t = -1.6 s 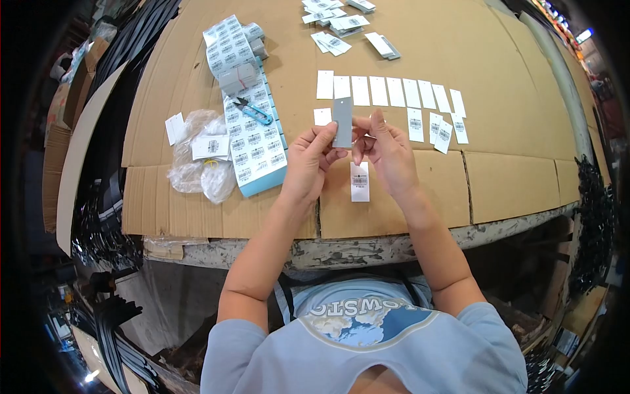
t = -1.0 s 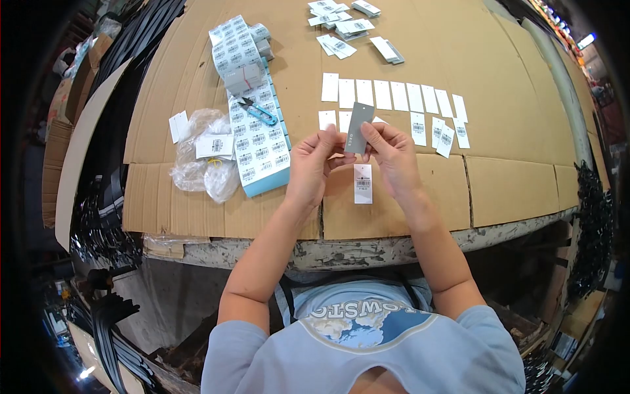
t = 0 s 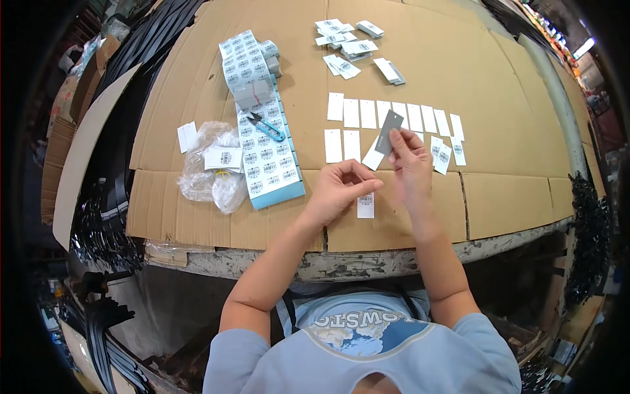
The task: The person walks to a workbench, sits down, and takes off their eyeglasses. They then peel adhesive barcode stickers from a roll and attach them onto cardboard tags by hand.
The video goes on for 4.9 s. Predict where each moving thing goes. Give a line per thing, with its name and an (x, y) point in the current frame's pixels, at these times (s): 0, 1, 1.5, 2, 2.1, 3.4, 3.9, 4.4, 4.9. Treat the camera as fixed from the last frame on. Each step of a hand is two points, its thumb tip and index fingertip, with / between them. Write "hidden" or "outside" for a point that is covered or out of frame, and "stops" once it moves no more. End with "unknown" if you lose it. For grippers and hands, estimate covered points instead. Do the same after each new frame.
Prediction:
grey and white barcode tag: (390, 132) (347, 72) (347, 72) (347, 72) (347, 72) (347, 72) (347, 72) (347, 72) hidden
grey and white barcode tag: (366, 203) (366, 203) (366, 202) (364, 168) (356, 159) (344, 154) (360, 152) (358, 115) (347, 74)
left hand: (374, 177)/(368, 181) (331, 142)/(337, 156) (336, 144)/(344, 151) (354, 167)/(368, 176) (349, 161)/(360, 167) (344, 151)/(347, 155) (333, 142)/(354, 150) (331, 146)/(338, 142) (356, 159)/(362, 158)
right hand: (393, 133)/(389, 130) (374, 201)/(369, 179) (367, 194)/(372, 181) (373, 149)/(362, 137) (375, 142)/(350, 129) (358, 164)/(341, 142) (373, 136)/(368, 141) (361, 126)/(360, 120) (378, 84)/(376, 69)

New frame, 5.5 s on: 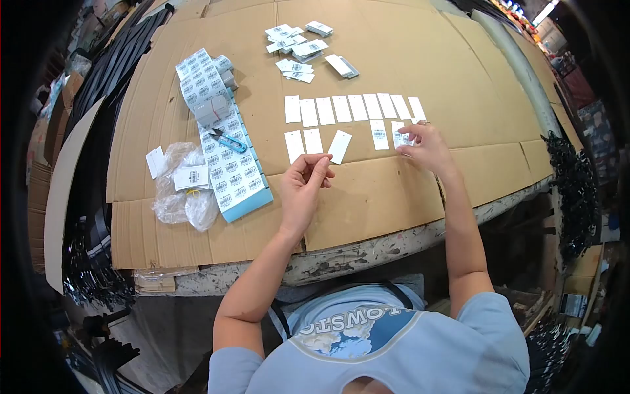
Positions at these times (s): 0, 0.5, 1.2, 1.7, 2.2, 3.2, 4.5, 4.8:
grey and white barcode tag: (379, 135) (378, 132) (360, 136) (316, 149) (314, 152) (317, 155) stops
left hand: (326, 159)/(331, 161) (321, 157)/(327, 157) (317, 152)/(320, 150) (306, 151)/(308, 153) (308, 153)/(311, 154) (310, 153)/(313, 156) (321, 158)/(322, 158) (319, 158)/(320, 159)
right hand: (400, 148)/(402, 131) (377, 143)/(388, 132) (375, 137)/(376, 138) (324, 158)/(317, 136) (322, 164)/(314, 140) (316, 175)/(320, 135) (341, 150)/(332, 155) (333, 155)/(332, 155)

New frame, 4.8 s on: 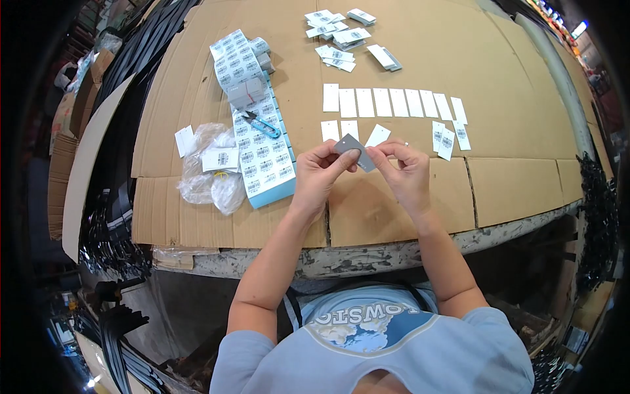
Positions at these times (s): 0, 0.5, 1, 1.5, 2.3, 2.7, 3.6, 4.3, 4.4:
grey and white barcode tag: (355, 153) (353, 149) (347, 150) (351, 148) (360, 150) (371, 145) (375, 135) (343, 68) (343, 68)
left hand: (355, 154)/(356, 154) (347, 146)/(349, 150) (346, 149)/(347, 150) (344, 146)/(346, 147) (349, 152)/(346, 159) (320, 134)/(351, 137) (365, 159)/(364, 135) (353, 152)/(361, 155) (354, 152)/(362, 155)
right hand: (370, 153)/(369, 152) (359, 164)/(361, 133) (358, 162)/(353, 136) (381, 141)/(368, 144) (371, 147)/(364, 151) (376, 145)/(364, 155) (383, 132)/(371, 137) (357, 83)/(364, 64) (380, 97)/(384, 80)

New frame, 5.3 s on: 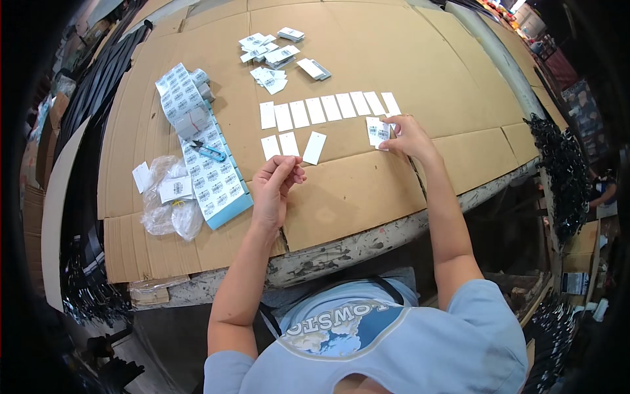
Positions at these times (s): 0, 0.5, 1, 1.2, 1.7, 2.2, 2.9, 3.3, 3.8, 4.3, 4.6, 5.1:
grey and white barcode tag: (383, 135) (354, 131) (288, 154) (288, 155) (289, 158) (286, 157) (301, 155) (303, 155) (313, 157) (309, 159) (306, 159) (309, 154)
left hand: (289, 159)/(296, 163) (302, 160)/(306, 151) (282, 154)/(286, 155) (281, 154)/(285, 154) (284, 156)/(288, 157) (280, 155)/(285, 154) (298, 163)/(299, 163) (303, 165)/(293, 143) (296, 160)/(300, 162) (293, 158)/(299, 166) (286, 156)/(295, 161) (296, 163)/(293, 152)
right hand: (383, 147)/(387, 123) (367, 119)/(366, 115) (304, 157)/(304, 133) (300, 165)/(293, 136) (297, 170)/(288, 143) (296, 170)/(286, 144) (320, 140)/(314, 135) (315, 146)/(312, 131) (324, 143)/(321, 128) stops

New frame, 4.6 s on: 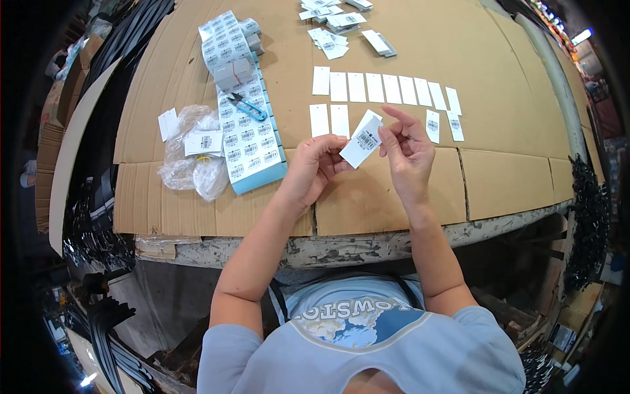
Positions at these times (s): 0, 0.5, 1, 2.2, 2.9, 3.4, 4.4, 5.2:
grey and white barcode tag: (362, 142) (366, 137) (367, 139) (334, 127) (332, 128) (334, 129) (339, 131) (353, 128)
left hand: (340, 133)/(349, 141) (349, 143)/(349, 130) (355, 147)/(355, 142) (323, 125)/(325, 125) (323, 126)/(324, 125) (324, 125)/(325, 124) (328, 126)/(328, 127) (339, 133)/(353, 125)
right hand: (380, 131)/(384, 109) (383, 130)/(387, 109) (380, 135)/(383, 118) (337, 154)/(349, 109) (344, 147)/(342, 110) (348, 144)/(341, 114) (370, 127)/(349, 110) (367, 144)/(366, 128)

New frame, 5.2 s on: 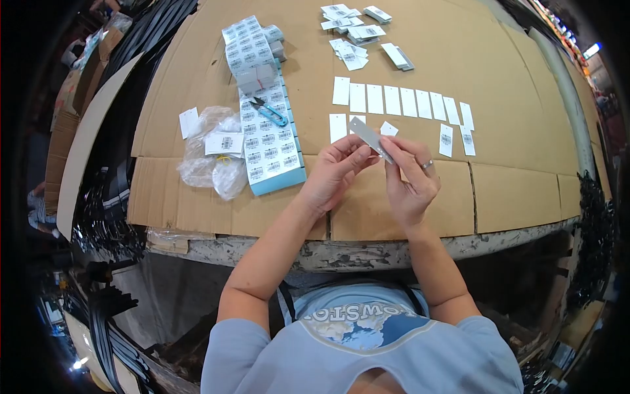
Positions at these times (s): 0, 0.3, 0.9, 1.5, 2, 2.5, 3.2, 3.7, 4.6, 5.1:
grey and white barcode tag: (372, 139) (374, 136) (365, 147) (374, 150) (371, 152) (381, 144) (385, 143) (384, 141) (386, 146) (378, 150)
left hand: (358, 143)/(372, 136) (348, 136)/(367, 140) (354, 139)/(356, 152) (356, 139)/(364, 149) (362, 142)/(363, 146) (361, 142)/(371, 152) (365, 144)/(374, 151) (367, 150)/(370, 153) (365, 147)/(369, 149) (364, 150)/(363, 149)
right hand: (384, 155)/(384, 140) (393, 152)/(389, 136) (386, 146)/(381, 138) (384, 140)/(378, 144) (380, 141)/(375, 147) (393, 137)/(387, 139) (396, 136)/(390, 138) (391, 136)/(386, 136) (379, 144)/(377, 141) (381, 142)/(378, 136)

